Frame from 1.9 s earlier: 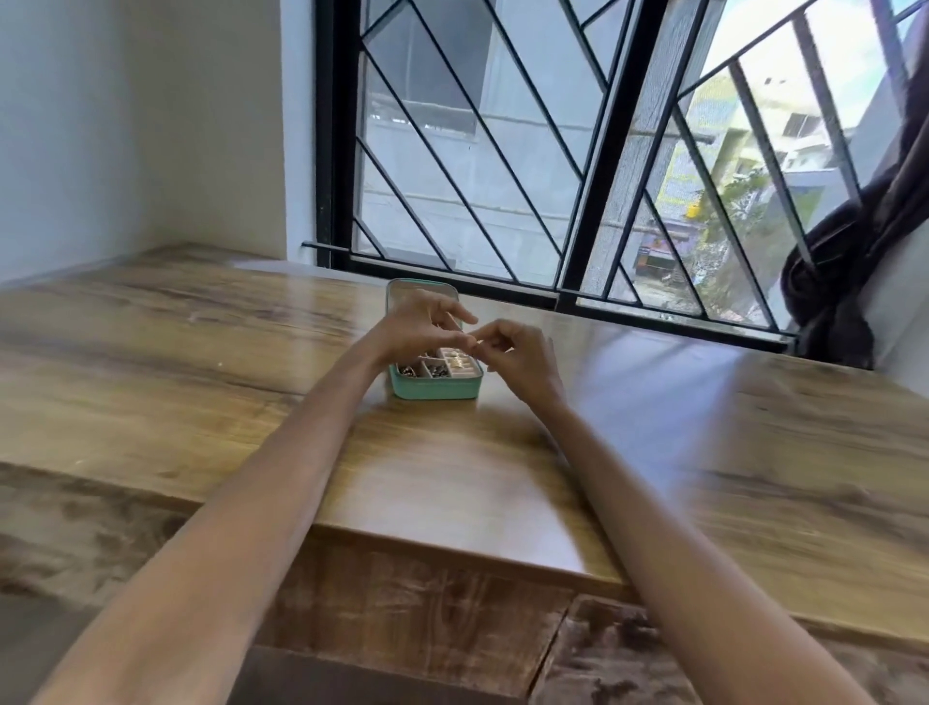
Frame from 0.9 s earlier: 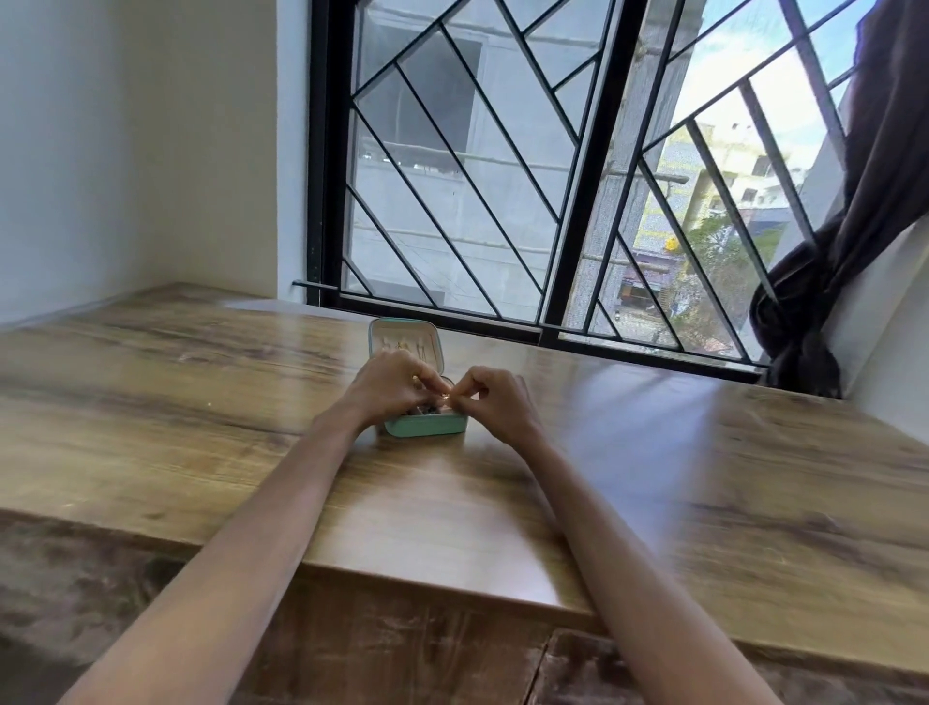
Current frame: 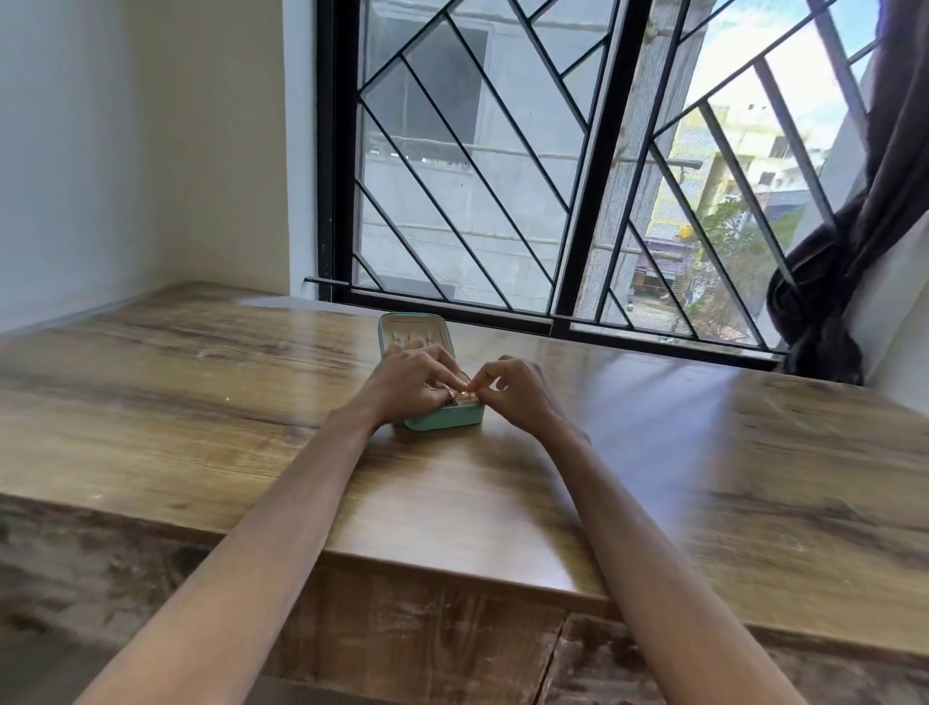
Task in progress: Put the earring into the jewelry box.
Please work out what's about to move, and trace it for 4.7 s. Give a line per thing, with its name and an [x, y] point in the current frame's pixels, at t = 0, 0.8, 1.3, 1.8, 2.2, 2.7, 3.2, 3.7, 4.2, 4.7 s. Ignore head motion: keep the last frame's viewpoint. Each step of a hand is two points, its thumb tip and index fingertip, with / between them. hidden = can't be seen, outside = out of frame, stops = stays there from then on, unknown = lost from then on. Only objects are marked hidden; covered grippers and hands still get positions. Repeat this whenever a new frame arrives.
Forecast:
left hand: [450, 388]/[469, 383] [417, 372]/[444, 376] [420, 383]/[453, 391] [428, 388]/[469, 388] [425, 386]/[459, 388] [378, 355]/[393, 332] [397, 367]/[392, 351] [406, 378]/[404, 361] [391, 355]/[404, 347] [384, 368]/[405, 376]
right hand: [481, 392]/[467, 391] [463, 397]/[468, 386] [463, 402]/[468, 382] [464, 398]/[467, 381] [465, 398]/[467, 381] [451, 401]/[464, 385] [472, 369]/[472, 370] [459, 371]/[460, 371] [461, 372]/[464, 364] [461, 372]/[467, 362]

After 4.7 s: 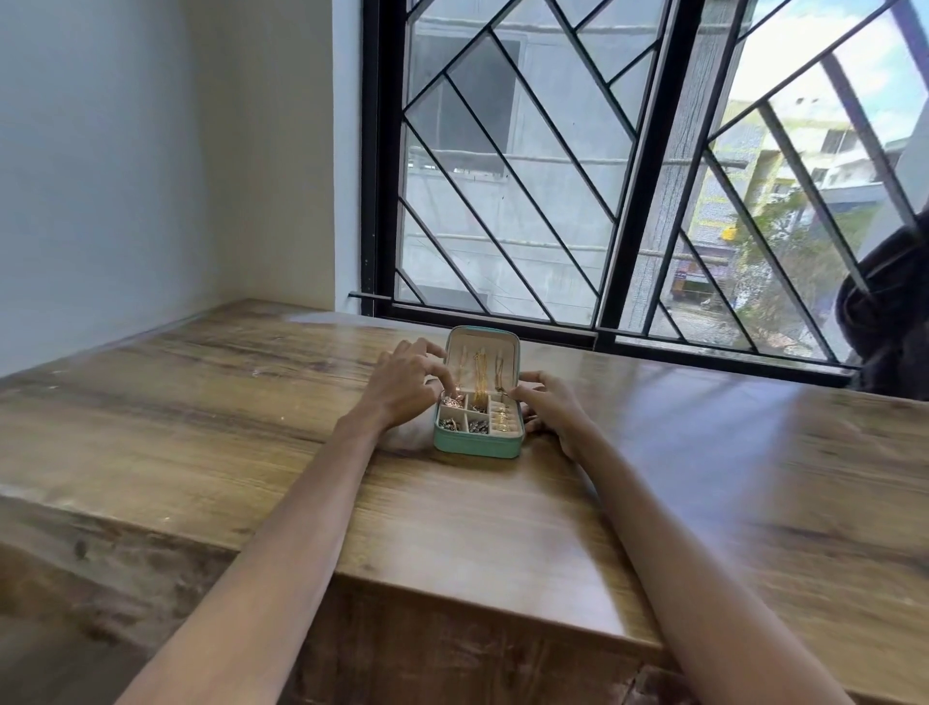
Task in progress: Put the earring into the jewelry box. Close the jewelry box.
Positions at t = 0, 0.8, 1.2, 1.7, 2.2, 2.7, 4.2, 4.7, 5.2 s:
teal jewelry box: [479, 398] [480, 396] [482, 395] [484, 405] [484, 415] [484, 418] [484, 420] [475, 411] [472, 407]
left hand: [433, 387]/[453, 395] [443, 375]/[435, 360] [444, 396]/[445, 363] [439, 392]/[447, 373] [441, 388]/[449, 376] [464, 393]/[455, 375] [453, 443]/[471, 392] [469, 415]/[443, 377] [458, 430]/[458, 385]
right hand: [510, 391]/[515, 380] [515, 392]/[514, 376] [514, 384]/[514, 373] [519, 393]/[519, 377] [533, 410]/[515, 385] [531, 394]/[518, 389] [521, 409]/[519, 384] [534, 422]/[520, 395] [517, 426]/[515, 391]

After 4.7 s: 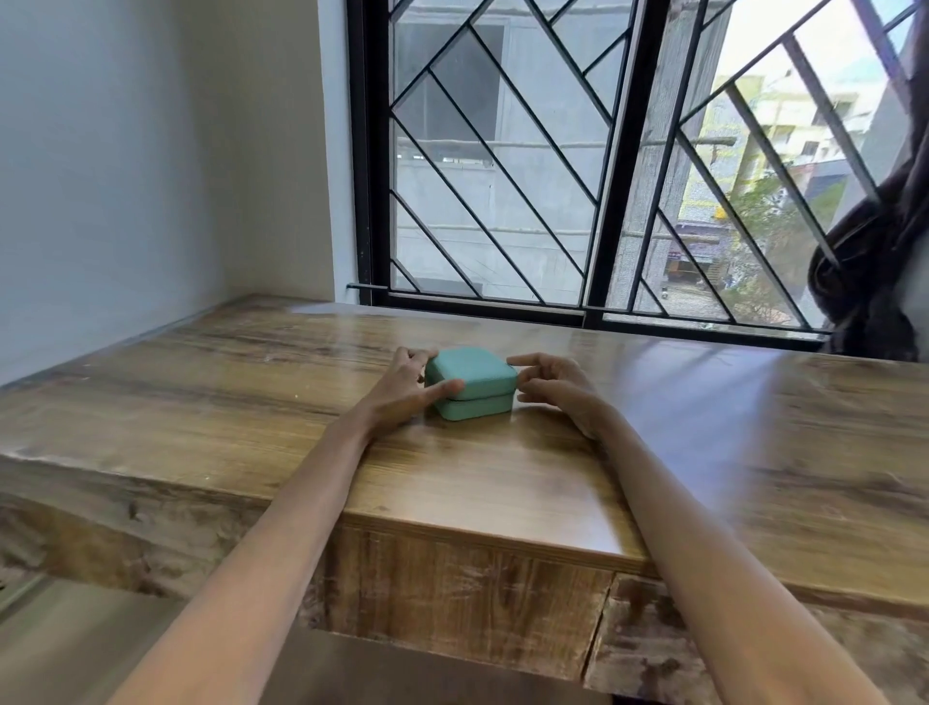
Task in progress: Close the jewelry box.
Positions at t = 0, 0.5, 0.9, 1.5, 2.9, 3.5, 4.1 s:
teal jewelry box: [470, 382] [467, 379] [461, 380] [470, 377] [487, 364] [503, 359] [498, 359]
left hand: [464, 383]/[440, 354] [455, 399]/[454, 360] [445, 394]/[459, 365] [491, 381]/[450, 355] [473, 375]/[491, 355] [518, 360]/[493, 336] [467, 356]/[495, 347]
right hand: [523, 390]/[510, 367] [508, 394]/[506, 364] [509, 387]/[498, 367] [514, 377]/[510, 377] [524, 376]/[529, 381] [519, 378]/[524, 378] [532, 378]/[537, 379]

